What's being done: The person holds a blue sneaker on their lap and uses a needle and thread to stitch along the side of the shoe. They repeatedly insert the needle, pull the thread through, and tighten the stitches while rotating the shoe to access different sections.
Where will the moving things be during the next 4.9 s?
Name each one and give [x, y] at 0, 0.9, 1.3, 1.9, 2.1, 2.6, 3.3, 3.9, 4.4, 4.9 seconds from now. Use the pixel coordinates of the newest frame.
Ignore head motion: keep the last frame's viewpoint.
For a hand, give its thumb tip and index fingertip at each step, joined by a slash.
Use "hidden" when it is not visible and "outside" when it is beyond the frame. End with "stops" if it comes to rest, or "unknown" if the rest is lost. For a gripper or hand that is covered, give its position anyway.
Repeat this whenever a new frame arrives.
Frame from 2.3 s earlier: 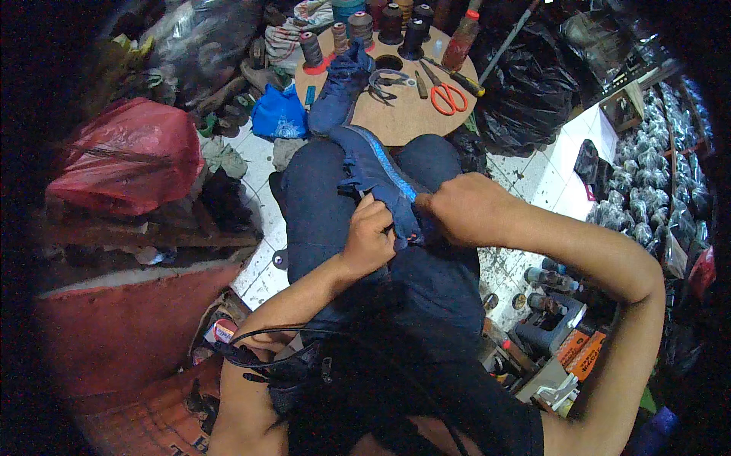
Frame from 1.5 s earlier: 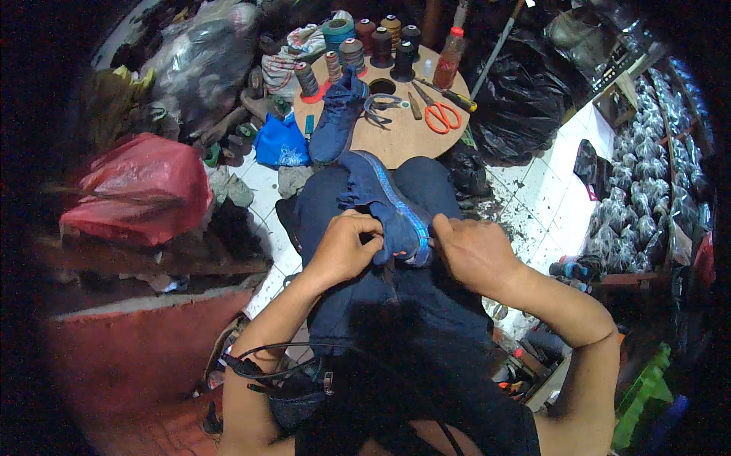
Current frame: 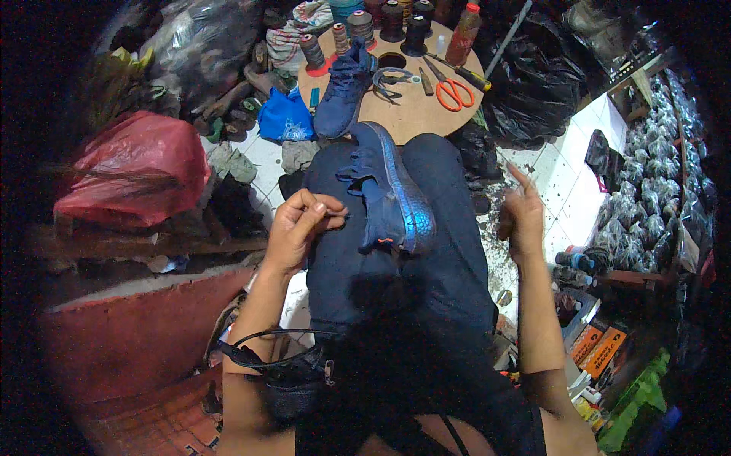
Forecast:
navy sneaker with shiny blue sole: [388, 189] [388, 189] [387, 189] [386, 189] [386, 189] [395, 182] [375, 168] stops
stitching awl with yellow handle: [506, 219] [463, 245] [441, 224] [454, 221] [454, 238] [473, 201] [507, 241] [470, 238] [469, 219] [457, 209]
thin dark stitching thread: [463, 212] [349, 234] [353, 242] [325, 240] hidden hidden hidden hidden hidden hidden
left hand: [320, 201]/[319, 214] [347, 241]/[331, 231] [347, 243]/[322, 247] [297, 252]/[286, 243] [364, 250]/[358, 219] [413, 199]/[413, 196] [424, 227]/[404, 216] [426, 226]/[413, 206] [404, 214]/[418, 208] [415, 213]/[420, 208]
right hand: [512, 193]/[507, 168] [438, 241]/[448, 248] [410, 242]/[446, 231] [421, 246]/[440, 224] [424, 262]/[439, 227] [434, 203]/[449, 202] [516, 208]/[504, 205] [456, 234]/[444, 211] [472, 223]/[454, 211] [460, 220]/[451, 207]

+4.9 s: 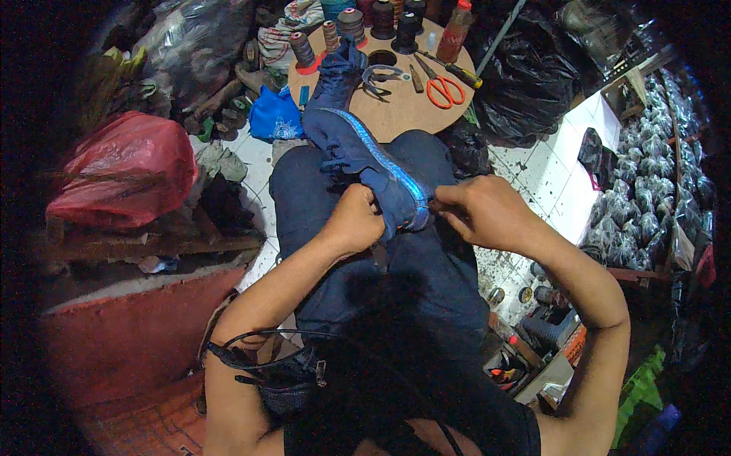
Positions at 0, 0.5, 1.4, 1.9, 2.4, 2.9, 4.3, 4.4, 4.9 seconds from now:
navy sneaker with shiny blue sole: [368, 168] [366, 168] [379, 168] [379, 168] [374, 177] [375, 175] [362, 189] [362, 201] [369, 207]
stitching awl with yellow handle: [445, 207] [429, 203] [461, 181] [448, 186] [459, 200] [470, 214] [549, 203] [525, 213] [457, 211]
thin dark stitching thread: hidden hidden hidden hidden hidden [437, 212] [478, 207] [475, 209] [353, 201]
left hand: [403, 212]/[408, 206] [397, 213]/[407, 199] [351, 231]/[346, 217] [359, 200]/[358, 205] [396, 207]/[404, 207] [372, 208]/[368, 203] [383, 209]/[374, 207] [392, 214]/[381, 213] [326, 192]/[317, 207]
right hand: [449, 218]/[439, 205] [441, 212]/[431, 195] [462, 191]/[464, 184] [458, 191]/[458, 181] [448, 200]/[449, 190] [451, 254]/[498, 222] [585, 190]/[564, 177] [548, 178]/[541, 168] [424, 231]/[460, 228]

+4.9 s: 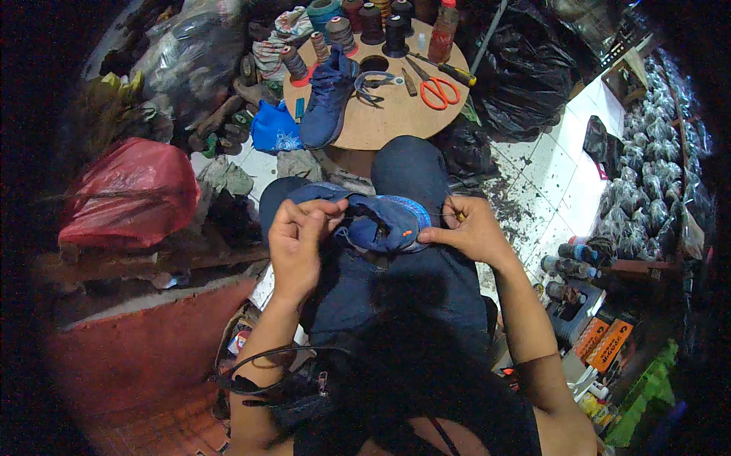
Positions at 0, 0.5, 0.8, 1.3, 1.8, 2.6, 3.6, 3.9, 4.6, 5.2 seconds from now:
navy sneaker with shiny blue sole: [363, 217] [362, 213] [357, 205] [355, 205] [363, 203] [362, 205] [359, 206] [357, 206] [361, 204] [355, 204]
stitching awl with yellow handle: [453, 214] [452, 237] [447, 212] [450, 209] [465, 217] [449, 201] [422, 193] [417, 192] [433, 187] [466, 192]
thin dark stitching thread: [347, 212] [332, 222] [325, 228] [314, 235] hidden hidden hidden hidden hidden [440, 195]
left hand: [319, 206]/[313, 220] [384, 228]/[377, 222] [377, 213]/[356, 218] [285, 251]/[277, 263] [367, 216]/[367, 207] [398, 222]/[396, 215] [404, 219]/[400, 214] [409, 215]/[395, 213] [385, 211]/[382, 209] [379, 213]/[367, 220]
right hand: [422, 236]/[458, 231] [463, 185]/[438, 206] [432, 154]/[420, 175] [442, 156]/[426, 175] [454, 218]/[444, 200] [460, 207]/[437, 197] [446, 195]/[431, 191] [436, 200]/[425, 190] [434, 197]/[437, 180] [462, 231]/[492, 209]

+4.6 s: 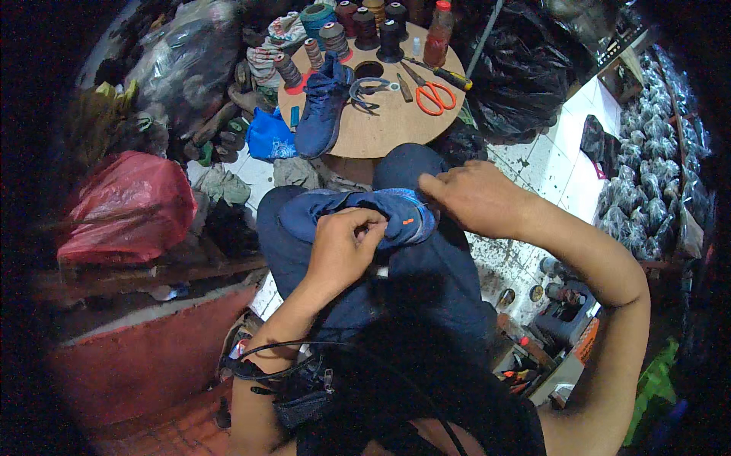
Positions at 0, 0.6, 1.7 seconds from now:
stitching awl with yellow handle: [431, 197] [464, 200] [474, 207]
left hand: [383, 223]/[380, 221] [376, 224]/[365, 231] [326, 213]/[326, 226]
right hand: [432, 207]/[434, 190] [460, 240]/[490, 216] [469, 214]/[469, 184]

